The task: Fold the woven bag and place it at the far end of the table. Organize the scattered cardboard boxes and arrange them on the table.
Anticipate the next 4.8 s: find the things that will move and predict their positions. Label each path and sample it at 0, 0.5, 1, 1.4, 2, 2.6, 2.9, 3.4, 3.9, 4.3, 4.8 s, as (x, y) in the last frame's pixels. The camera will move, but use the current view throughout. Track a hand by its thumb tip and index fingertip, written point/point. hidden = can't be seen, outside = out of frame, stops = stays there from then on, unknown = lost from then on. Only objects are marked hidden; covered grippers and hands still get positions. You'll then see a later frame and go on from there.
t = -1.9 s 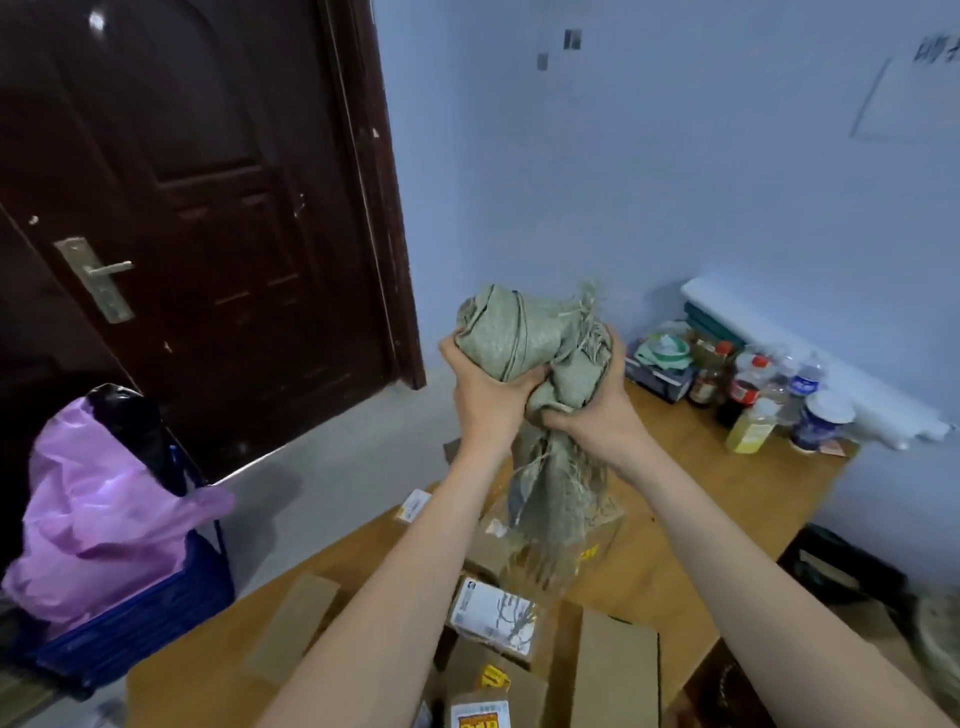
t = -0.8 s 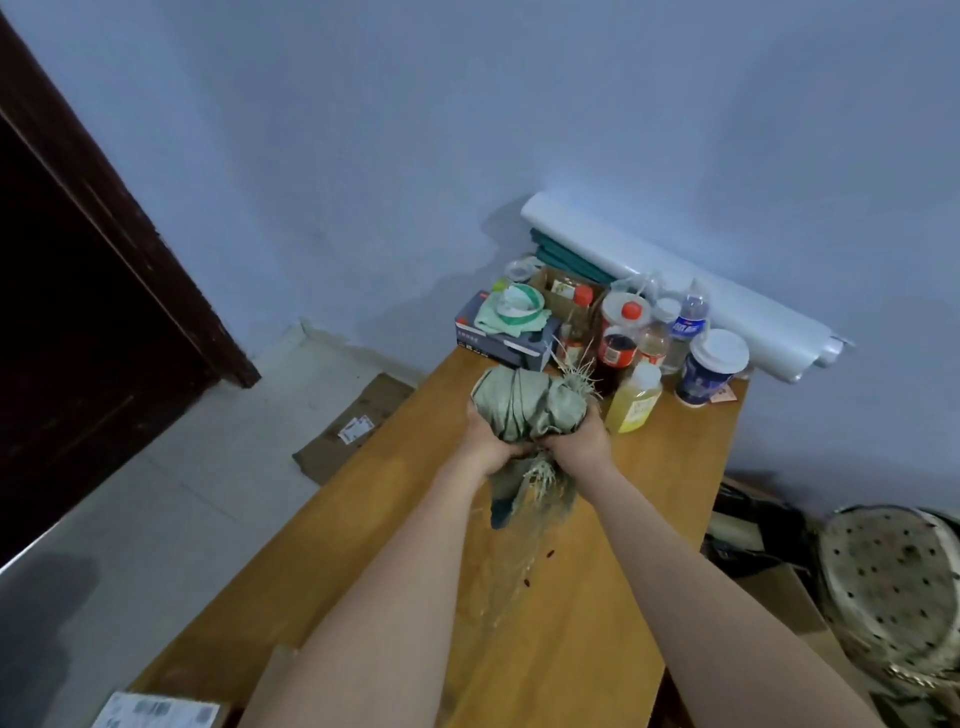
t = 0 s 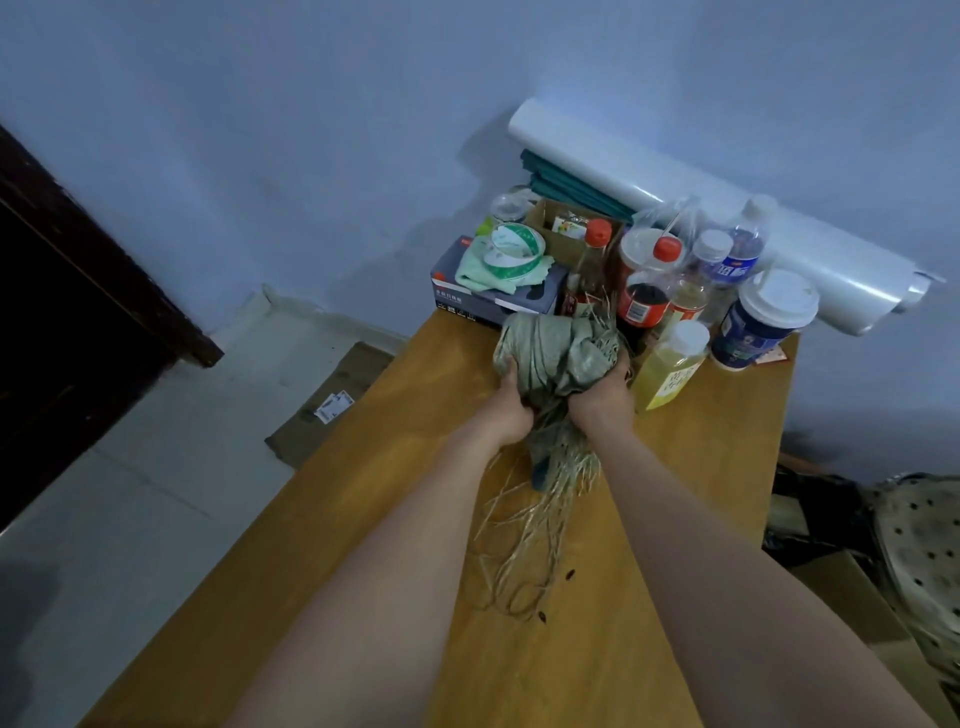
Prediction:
green woven bag: (557, 372) (575, 365) (531, 437) (531, 437) hidden hidden hidden hidden hidden hidden hidden
left hand: (533, 407)/(509, 349) (450, 387)/(448, 352) outside unknown
right hand: (571, 394)/(628, 344) (480, 385)/(529, 314) outside unknown

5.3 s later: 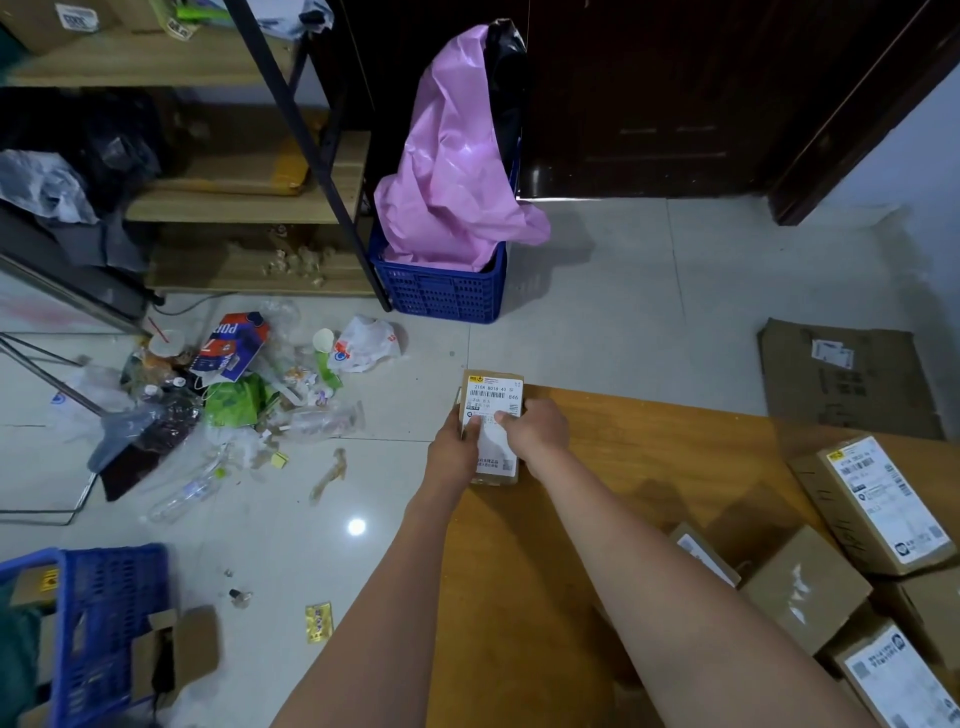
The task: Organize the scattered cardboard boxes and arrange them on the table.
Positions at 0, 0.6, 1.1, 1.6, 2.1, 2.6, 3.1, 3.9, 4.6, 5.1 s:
small cardboard box with white label: (698, 558) (698, 558) (698, 558) (662, 553) (638, 506) (580, 454) (556, 433) stops
small cardboard box with white label: (874, 503) (874, 503) (874, 503) (874, 503) (874, 503) (874, 503) (874, 503) (874, 503) (874, 503) (887, 479)
left hand: (475, 415)/(474, 403) (485, 399)/(455, 375) (655, 521)/(625, 505) (634, 533)/(617, 520) (536, 408)/(517, 365) (535, 433)/(471, 363) (538, 428)/(476, 363) (540, 429)/(478, 361) (561, 384)/(526, 327) (758, 421)/(741, 385)
right hand: (500, 412)/(510, 414) (551, 398)/(603, 391) (683, 519)/(681, 523) (655, 533)/(686, 499) (626, 509)/(649, 488) (576, 461)/(599, 386) (556, 439)/(581, 370) (552, 440)/(580, 366) (672, 404)/(737, 357) (846, 480)/(947, 442)

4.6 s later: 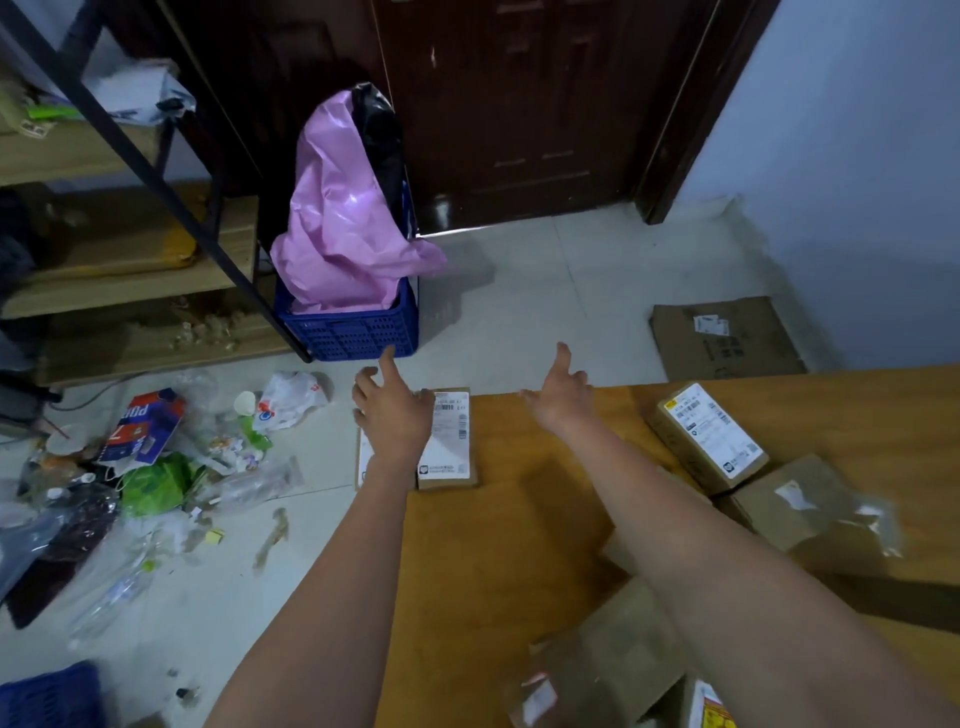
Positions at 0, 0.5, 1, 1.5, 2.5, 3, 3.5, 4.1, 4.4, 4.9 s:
small cardboard box with white label: (708, 435) (701, 415) (688, 431) (589, 400) (506, 434) stops
small cardboard box with white label: (638, 533) (638, 533) (638, 533) (638, 533) (638, 533) (638, 533) (638, 533) (638, 533) (638, 533) (655, 556)
left hand: (425, 394)/(386, 351) (590, 390)/(576, 364) (661, 400)/(642, 396) (568, 369)/(557, 365) (376, 426)/(366, 433) (379, 425)/(368, 429) (381, 427)/(362, 417) (480, 403)/(473, 388) (533, 444)/(538, 445) (544, 475)/(537, 471)
right hand: (522, 391)/(565, 343) (668, 422)/(730, 376) (656, 434)/(696, 398) (573, 392)/(593, 378) (496, 424)/(519, 422) (486, 425)/(516, 423) (494, 424)/(519, 422) (600, 416)/(653, 401) (647, 459)/(713, 448) (639, 506)/(678, 459)

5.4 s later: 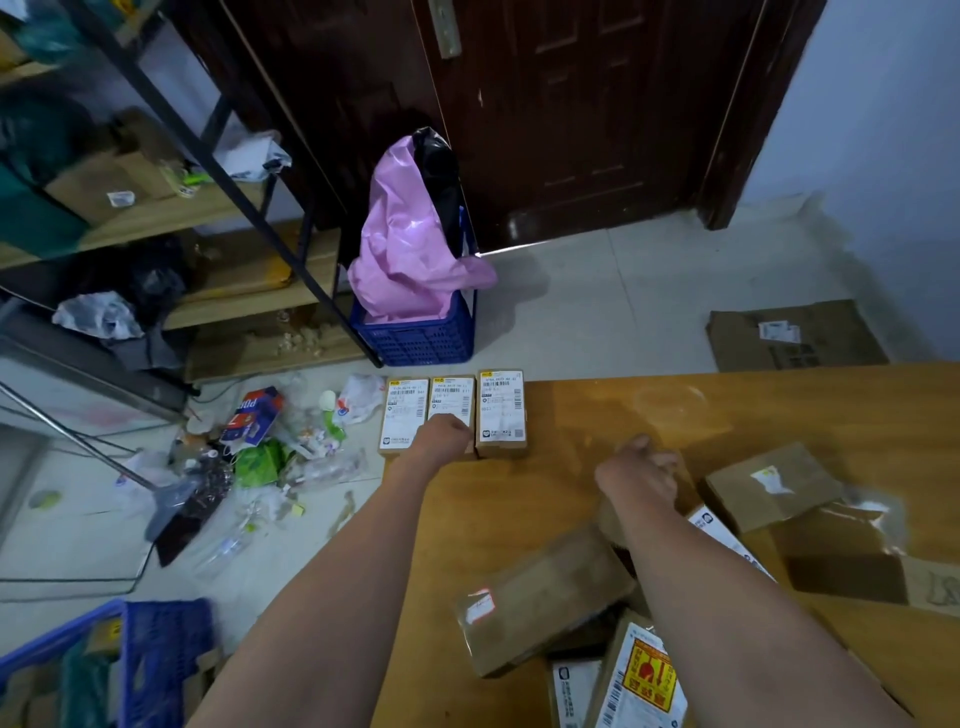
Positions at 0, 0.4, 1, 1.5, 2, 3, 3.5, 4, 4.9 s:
small cardboard box with white label: (618, 507) (564, 406) (399, 460) (374, 505) (383, 515) (402, 508) stops
left hand: (461, 433)/(466, 437) (438, 434)/(446, 437) (380, 435)/(394, 443) (373, 485)/(385, 456) (358, 494)/(354, 475) (380, 484)/(382, 492) (379, 476)/(384, 486) (374, 465)/(376, 478) (654, 448)/(655, 451)
right hand: (606, 472)/(651, 436) (542, 394)/(596, 356) (406, 449)/(399, 438) (373, 485)/(412, 449) (390, 525)/(410, 523) (402, 501)/(417, 501) (400, 498)/(414, 499) (400, 495)/(417, 495) (674, 451)/(671, 454)

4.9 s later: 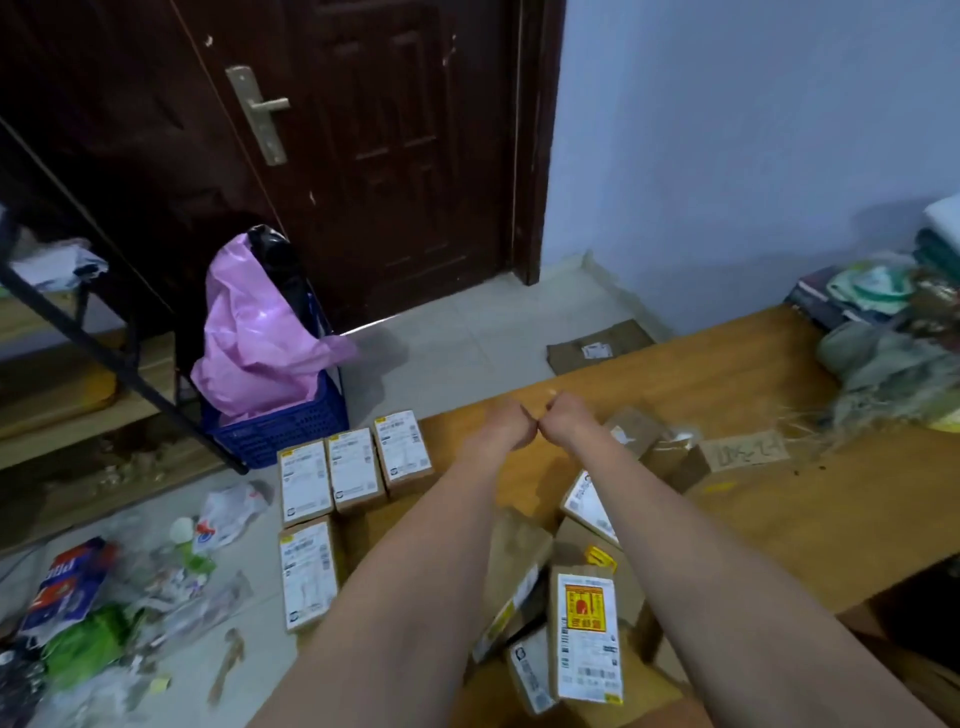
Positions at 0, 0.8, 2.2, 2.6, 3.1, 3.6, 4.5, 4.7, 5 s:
small cardboard box with white label: (593, 506) (604, 510) (398, 434) (356, 496) (360, 556) (367, 556) (359, 552) stops
left hand: (527, 421)/(528, 426) (586, 475)/(570, 476) (374, 435)/(371, 443) (306, 487)/(311, 494) (275, 550)/(261, 547) (294, 555)/(287, 561) (300, 552)/(293, 562) stops
right hand: (541, 421)/(540, 426) (622, 503)/(626, 507) (397, 442)/(402, 442) (361, 498)/(368, 485) (360, 555)/(390, 514) (368, 558)/(388, 546) (365, 545)/(387, 539) stops

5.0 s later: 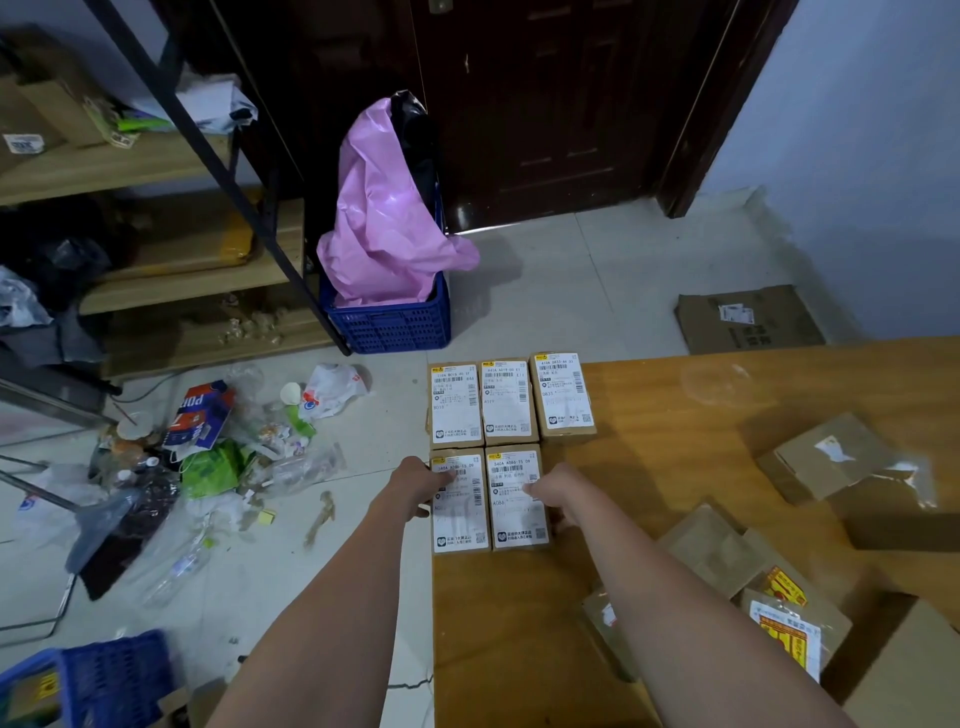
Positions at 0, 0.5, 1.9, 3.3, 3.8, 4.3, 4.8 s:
small cardboard box with white label: (826, 456) (826, 456) (826, 456) (899, 448) (916, 425) (809, 356) (644, 407)
long cardboard box with red and yellow sticker: (677, 579) (677, 579) (719, 514) (770, 478) stops
left hand: (457, 476)/(443, 484) (460, 469)/(419, 453) (730, 501)/(644, 490) (757, 398)/(751, 395) (773, 395)/(765, 391) (735, 364)/(723, 366) (620, 381)/(586, 373)
right hand: (523, 491)/(539, 488) (529, 480)/(542, 479) (750, 443)/(760, 476) (838, 443)/(833, 423) (853, 405)/(867, 404) (785, 354)/(822, 333) (688, 409)/(668, 407)

